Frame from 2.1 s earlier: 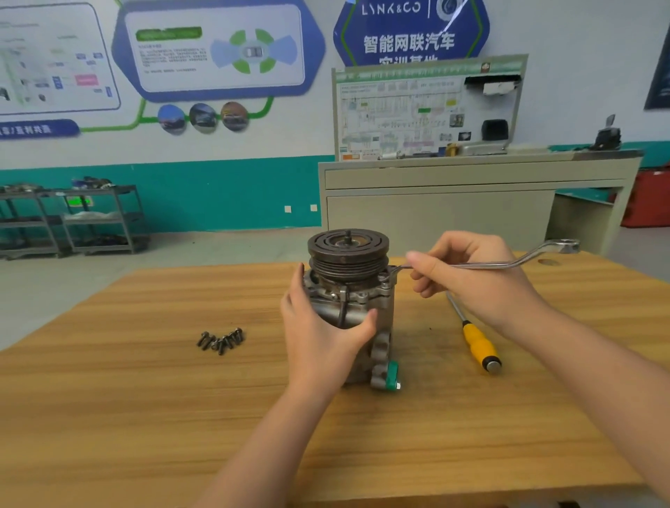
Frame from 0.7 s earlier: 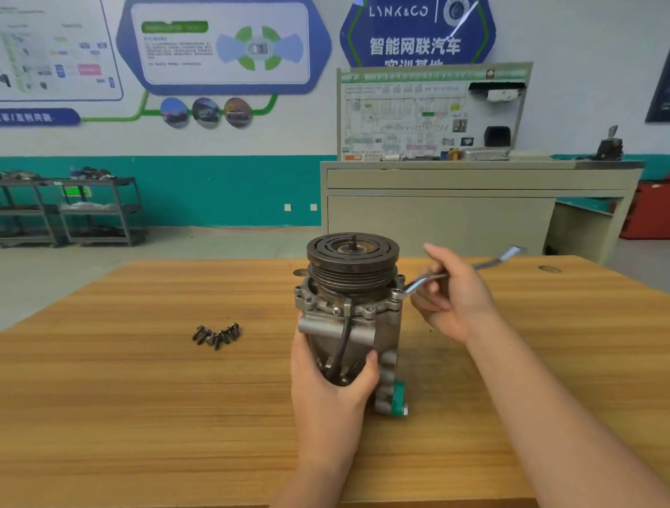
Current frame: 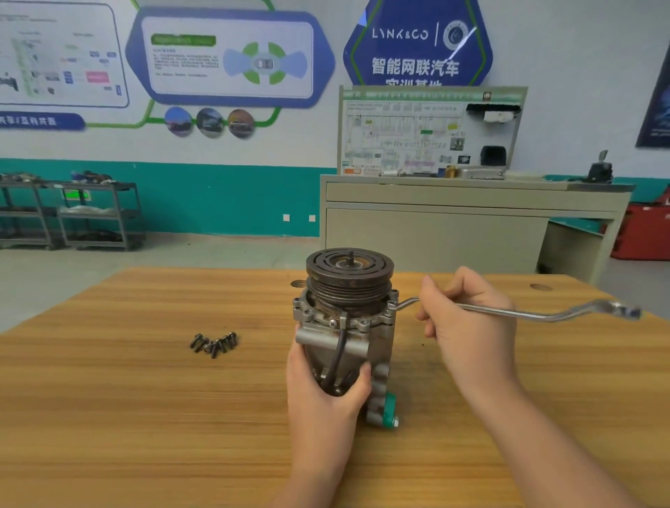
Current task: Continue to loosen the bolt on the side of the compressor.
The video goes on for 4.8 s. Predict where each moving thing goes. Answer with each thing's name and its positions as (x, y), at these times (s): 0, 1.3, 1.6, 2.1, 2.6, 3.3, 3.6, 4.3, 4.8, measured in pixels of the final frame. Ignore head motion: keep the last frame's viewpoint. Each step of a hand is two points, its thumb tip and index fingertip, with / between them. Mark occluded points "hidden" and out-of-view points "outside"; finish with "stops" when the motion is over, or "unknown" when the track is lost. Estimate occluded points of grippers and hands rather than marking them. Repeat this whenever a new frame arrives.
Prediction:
silver offset ring wrench: (502, 312) (503, 323) (482, 350) (484, 278) (461, 344) (486, 276) (506, 315) (462, 274) (503, 311)
right hand: (424, 277)/(444, 313) (426, 279)/(435, 319) (405, 295)/(426, 332) (432, 257)/(458, 276) (396, 285)/(420, 332) (436, 251)/(460, 274) (418, 274)/(438, 314) (419, 260)/(445, 275) (429, 281)/(450, 307)

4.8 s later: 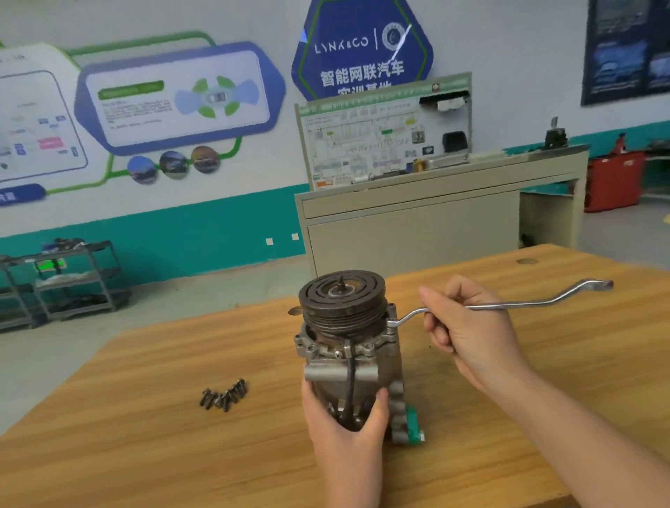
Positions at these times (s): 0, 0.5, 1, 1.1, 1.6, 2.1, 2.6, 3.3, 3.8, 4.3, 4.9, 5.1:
silver offset ring wrench: (497, 306) (444, 367) (463, 270) (488, 276) (460, 369) (490, 278) (452, 371) (500, 304) (442, 378) (410, 283) (491, 290) (426, 348)
right hand: (421, 289)/(447, 312) (386, 322)/(414, 354) (417, 257)/(438, 273) (425, 260)/(458, 283) (394, 308)/(419, 348) (430, 260)/(459, 283) (388, 312)/(409, 346) (426, 280)/(447, 311) (383, 323)/(412, 353) (387, 289)/(405, 291) (408, 281)/(427, 313) (380, 317)/(397, 341)

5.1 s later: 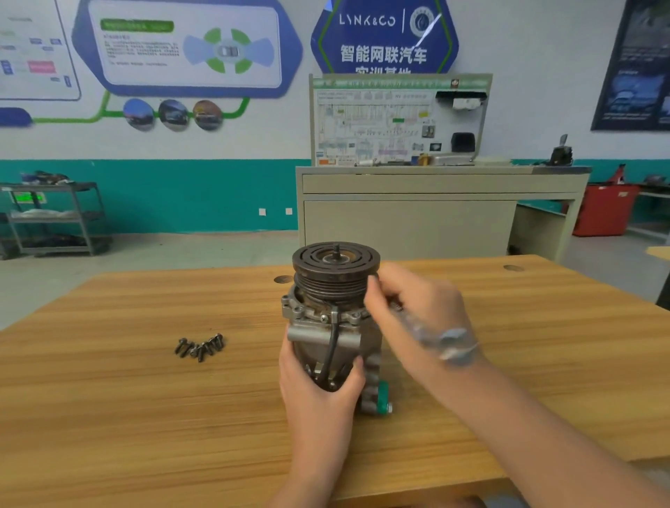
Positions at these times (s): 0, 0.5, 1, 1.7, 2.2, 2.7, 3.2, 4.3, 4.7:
silver offset ring wrench: (414, 325) (449, 274) (473, 275) (488, 329) (472, 324) (420, 258) (407, 284) (426, 263) (378, 328)
small steel bolt: (379, 299) (380, 300) (378, 300) (378, 301) (380, 301) (378, 300) (376, 305) (380, 279) hidden
left hand: (366, 360)/(302, 319) (368, 366)/(304, 318) (368, 366)/(306, 319) (369, 365)/(306, 319) (367, 363)/(304, 320) (369, 366)/(300, 320) (367, 363)/(300, 318) (354, 358)/(275, 325) (336, 373)/(350, 378)
right hand: (373, 290)/(387, 313) (394, 273)/(426, 281) (421, 248)/(436, 271) (400, 280)/(406, 313) (391, 269)/(415, 312) (379, 255)/(406, 271) (367, 306)/(387, 311) (375, 271)/(384, 283) (319, 372)/(329, 363)

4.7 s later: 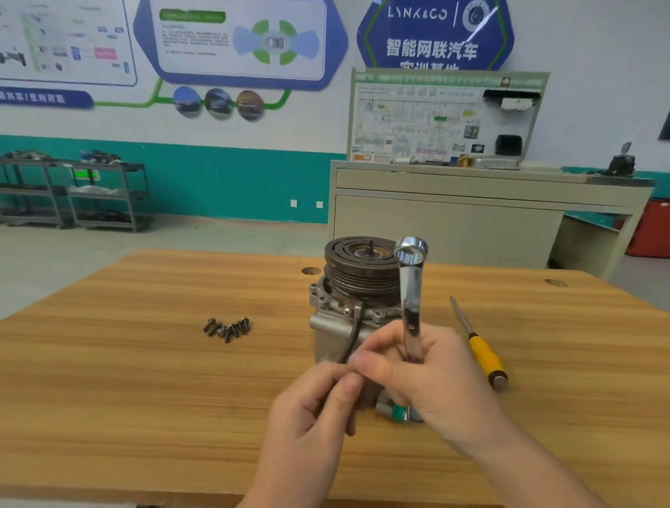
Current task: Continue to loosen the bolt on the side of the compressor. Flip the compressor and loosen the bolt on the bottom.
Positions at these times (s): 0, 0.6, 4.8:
silver offset ring wrench: (411, 330) (431, 332) hidden
left hand: (363, 372)/(376, 378) (254, 326)/(252, 342) unknown
right hand: (346, 368)/(357, 361) (423, 322)/(414, 329) unknown

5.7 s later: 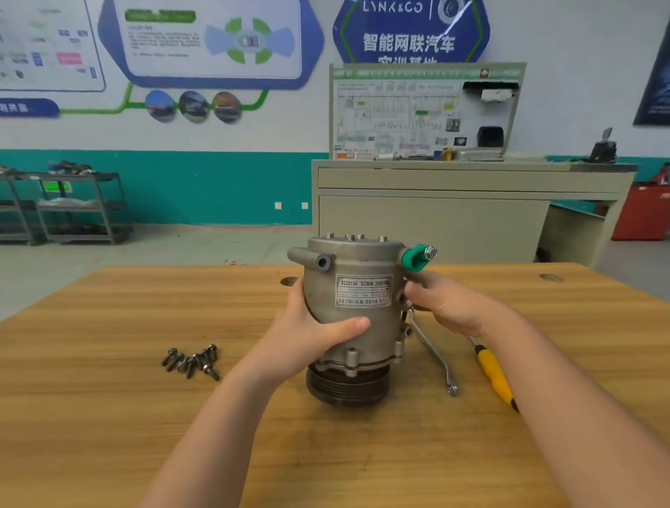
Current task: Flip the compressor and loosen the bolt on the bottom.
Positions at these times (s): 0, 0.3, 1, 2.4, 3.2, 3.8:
grey metal compressor with pulley: (353, 314) (363, 318) (371, 317) (379, 341) (387, 340) (369, 343)
silver offset ring wrench: (431, 347) (431, 347) (483, 279) (581, 363) (578, 340) (457, 238)
left hand: (373, 328)/(331, 274) (385, 329)/(349, 277) (382, 243)/(335, 217) (427, 344)/(330, 229) (447, 316)/(362, 228) (440, 335)/(366, 237)
right hand: (396, 285)/(376, 274) (426, 280)/(428, 310) (465, 277)/(470, 272) (490, 284)/(521, 273) (506, 292)/(498, 271) (429, 230)/(426, 237)

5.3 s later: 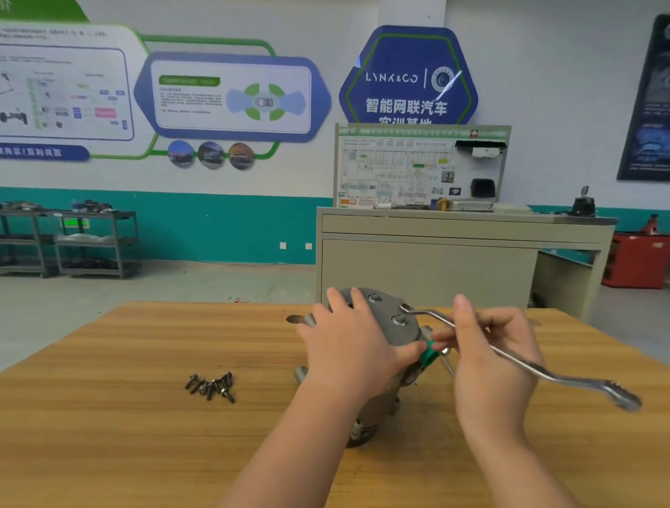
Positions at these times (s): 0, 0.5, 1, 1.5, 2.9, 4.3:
silver offset ring wrench: (508, 355) (445, 372) (487, 329) (392, 271) (461, 315) (463, 301)
left hand: (426, 340)/(352, 286) (401, 327)/(348, 281) (418, 345)/(356, 288) (409, 354)/(356, 289) (368, 354)/(345, 297) (370, 364)/(322, 288)
right hand: (464, 296)/(468, 320) (430, 307)/(426, 349) (456, 300)/(458, 319) (372, 247)/(380, 263) (448, 277)/(436, 306) (444, 267)/(433, 291)

